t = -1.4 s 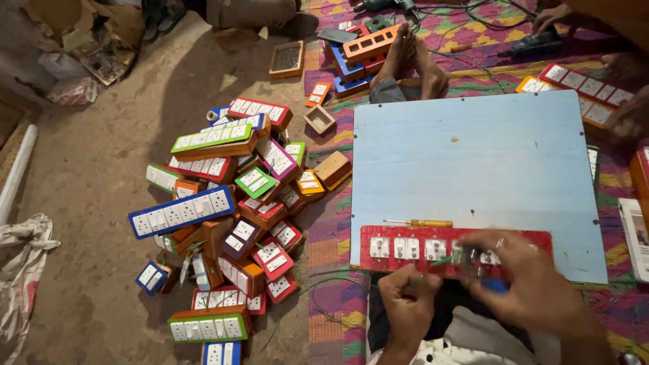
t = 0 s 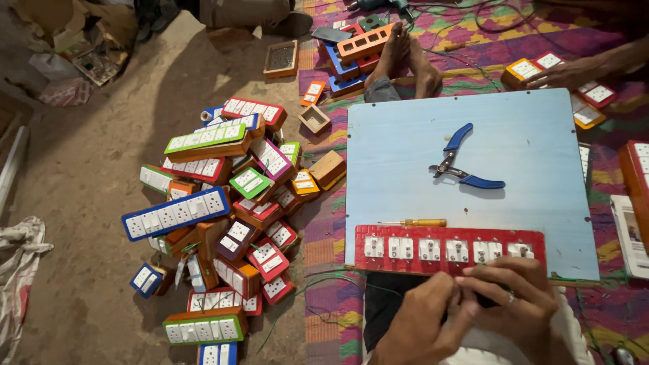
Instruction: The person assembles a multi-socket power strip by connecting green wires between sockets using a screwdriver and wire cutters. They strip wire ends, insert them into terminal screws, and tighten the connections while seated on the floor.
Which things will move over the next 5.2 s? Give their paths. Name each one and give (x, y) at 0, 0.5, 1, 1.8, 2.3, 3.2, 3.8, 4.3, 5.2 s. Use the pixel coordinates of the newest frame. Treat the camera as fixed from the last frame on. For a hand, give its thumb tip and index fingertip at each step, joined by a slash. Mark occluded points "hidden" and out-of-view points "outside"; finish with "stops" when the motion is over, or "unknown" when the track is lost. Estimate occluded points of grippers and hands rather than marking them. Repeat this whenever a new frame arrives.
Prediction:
green wire: (458, 289) (487, 324) (480, 298) (489, 305) (469, 307) (458, 303) (443, 272) (434, 270) (431, 268)
left hand: (470, 306)/(452, 302) (501, 353)/(471, 341) (477, 313)/(470, 314) (482, 314)/(478, 318) (483, 326)/(464, 318) (454, 304)/(447, 317) (420, 281)/(434, 263) (414, 281)/(423, 263) (410, 275)/(417, 261)
right hand: (461, 292)/(465, 275) (493, 307)/(503, 305) (505, 298)/(515, 260) (532, 261)/(534, 276) (468, 309)/(478, 312) (471, 304)/(472, 293) (472, 260)/(480, 261) (463, 261)/(469, 272) (454, 274)/(456, 261)

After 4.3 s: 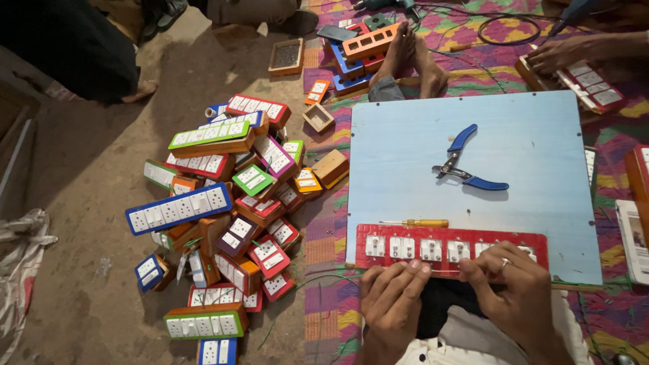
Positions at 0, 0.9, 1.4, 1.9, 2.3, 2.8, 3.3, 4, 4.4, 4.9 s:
yellow-handled screwdriver: (419, 223) (419, 223) (419, 223) (419, 223) (422, 223) (595, 210) (522, 280) (563, 273) (568, 275) (523, 278)
green wire: (436, 271) (432, 269) (418, 271) (417, 268) (404, 252) (405, 256) (482, 276) (454, 262) (463, 262) (480, 267)
left hand: (416, 281)/(425, 263) (412, 275)/(419, 262) (412, 266)/(412, 262) (416, 270)/(417, 267) (405, 250)/(407, 250) (413, 262)/(414, 259) (480, 279)/(477, 268) (448, 263)/(445, 253) (457, 262)/(453, 254) (470, 262)/(468, 254)
right hand: (465, 262)/(471, 273) (456, 275)/(458, 263) (480, 229)/(481, 232) (444, 229)/(437, 217) (430, 223)/(427, 213) (573, 234)/(600, 213) (490, 278)/(496, 267) (527, 260)/(533, 266) (535, 267)/(541, 275) (500, 273)/(503, 259)

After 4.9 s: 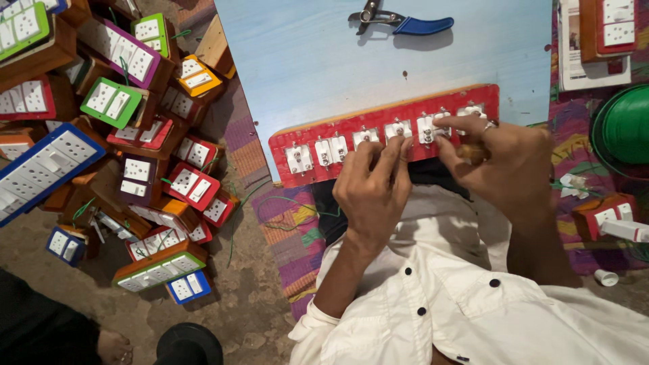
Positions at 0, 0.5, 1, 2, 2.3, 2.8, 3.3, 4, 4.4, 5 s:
yellow-handled screwdriver: (471, 152) (462, 147) (513, 136) (488, 143) (500, 148) (488, 144) (475, 144) (485, 149) (485, 150) (376, 104)
green wire: (418, 143) (421, 141) (424, 138) (437, 151) (441, 152) (433, 150) (431, 147) (441, 148) (447, 139) (439, 144)
left hand: (407, 143)/(403, 135) (416, 145)/(410, 135) (427, 146)/(422, 141) (449, 145)/(444, 135) (448, 147)/(443, 133) (448, 150)/(442, 133) (444, 144)/(439, 128) (456, 151)/(441, 129) (459, 140)/(441, 117) (447, 139)/(444, 119)
right hand: (441, 139)/(445, 121) (437, 133)/(441, 125) (508, 136)/(556, 115) (499, 151)/(502, 131) (480, 156)/(496, 131) (475, 154)/(491, 127) (484, 150)/(498, 123) (484, 160)/(510, 139) (588, 166)/(519, 156) (377, 67)/(370, 28)

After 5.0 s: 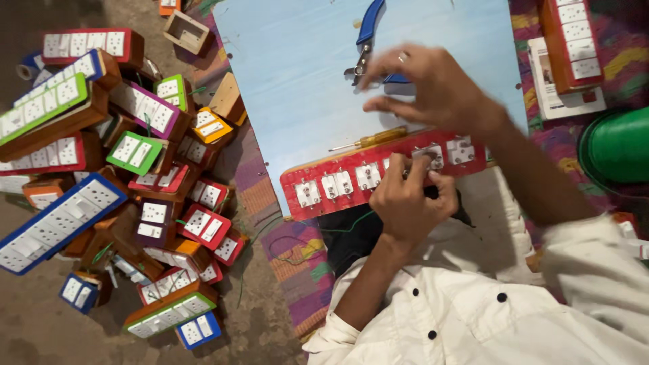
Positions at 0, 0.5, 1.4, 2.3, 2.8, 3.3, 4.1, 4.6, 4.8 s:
blue-handled wire cutters: (369, 56) (507, 58) (362, 234) (447, 221) (472, 183) (471, 184) (473, 177) (473, 182) (468, 180)
green wire: (428, 172) (395, 199) (371, 191) (373, 192) (412, 164) (431, 164) (427, 166) (426, 169) (418, 165)
left hand: (434, 168)/(430, 152) (387, 252)/(368, 224) (331, 223)/(324, 212) (359, 209)/(346, 202) (432, 171)/(392, 167) (449, 173)/(407, 183) (450, 164)/(403, 190) (454, 168)/(404, 189) (442, 167)/(406, 169)
right hand: (369, 111)/(361, 81) (499, 49)/(501, 69) (355, 250)/(350, 223) (417, 225)/(425, 211) (455, 187)/(458, 146) (459, 198)/(463, 179) (471, 204)/(467, 159) (459, 213)/(456, 177) (455, 204)/(457, 160)

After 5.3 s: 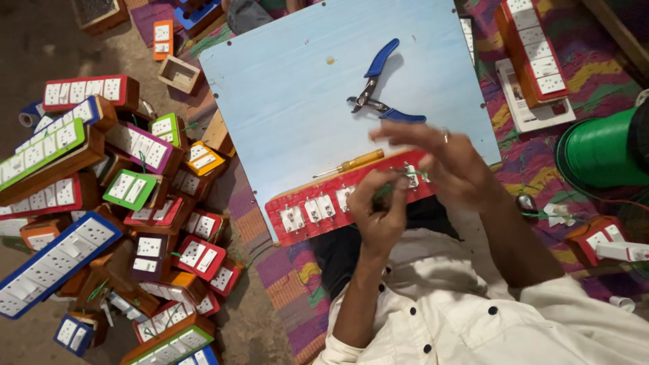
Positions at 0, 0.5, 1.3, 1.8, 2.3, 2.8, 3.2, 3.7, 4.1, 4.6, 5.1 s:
green wire: (404, 174) (395, 190) (402, 184) (391, 187) (414, 201) (399, 177) (407, 181) (400, 203) (409, 215) stops
left hand: (404, 180)/(399, 179) (413, 178)/(407, 172) (421, 174)/(419, 168) (406, 176)/(404, 182) (435, 187)/(422, 204) (400, 177)/(413, 174) (402, 177)/(419, 180) (412, 201)/(427, 180) (414, 188)/(414, 174) (392, 188)/(398, 169) (387, 185)/(398, 170)
right hand: (419, 160)/(391, 123) (423, 143)/(424, 147) (443, 138)/(459, 147) (410, 164)/(407, 165) (427, 160)/(443, 145) (479, 163)/(469, 134) (457, 163)/(424, 156) (469, 175)/(437, 174) (468, 176)/(472, 169) (467, 187)/(466, 166) (471, 162)/(480, 174)

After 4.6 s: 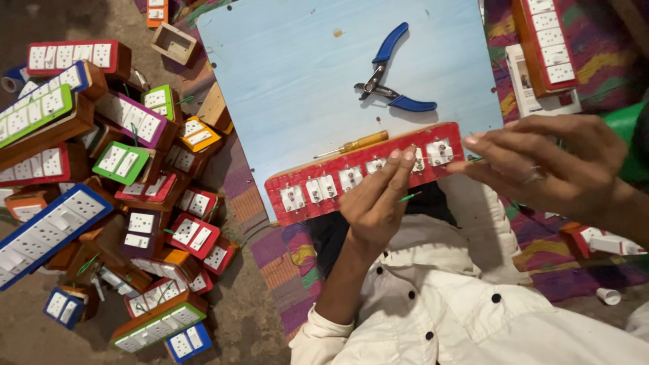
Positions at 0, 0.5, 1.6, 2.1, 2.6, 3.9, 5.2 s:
yellow-handled screwdriver: (356, 144) (356, 144) (356, 144) (356, 144) (393, 137) (414, 174) (398, 181)
green wire: (410, 197) (412, 198) (410, 203) (365, 197) (332, 194) (363, 181) (349, 191)
left hand: (398, 170)/(408, 150) (394, 167)/(408, 152) (396, 174)/(406, 158) (375, 193)/(365, 187) (306, 202)/(301, 197) (342, 196)/(333, 188) (320, 197)/(294, 192)
right hand: (477, 174)/(479, 151) (479, 150)/(485, 164) (460, 165)/(456, 157) (411, 113)/(420, 123) (380, 145)/(380, 118) (386, 177)/(390, 170) (370, 189)/(372, 176)

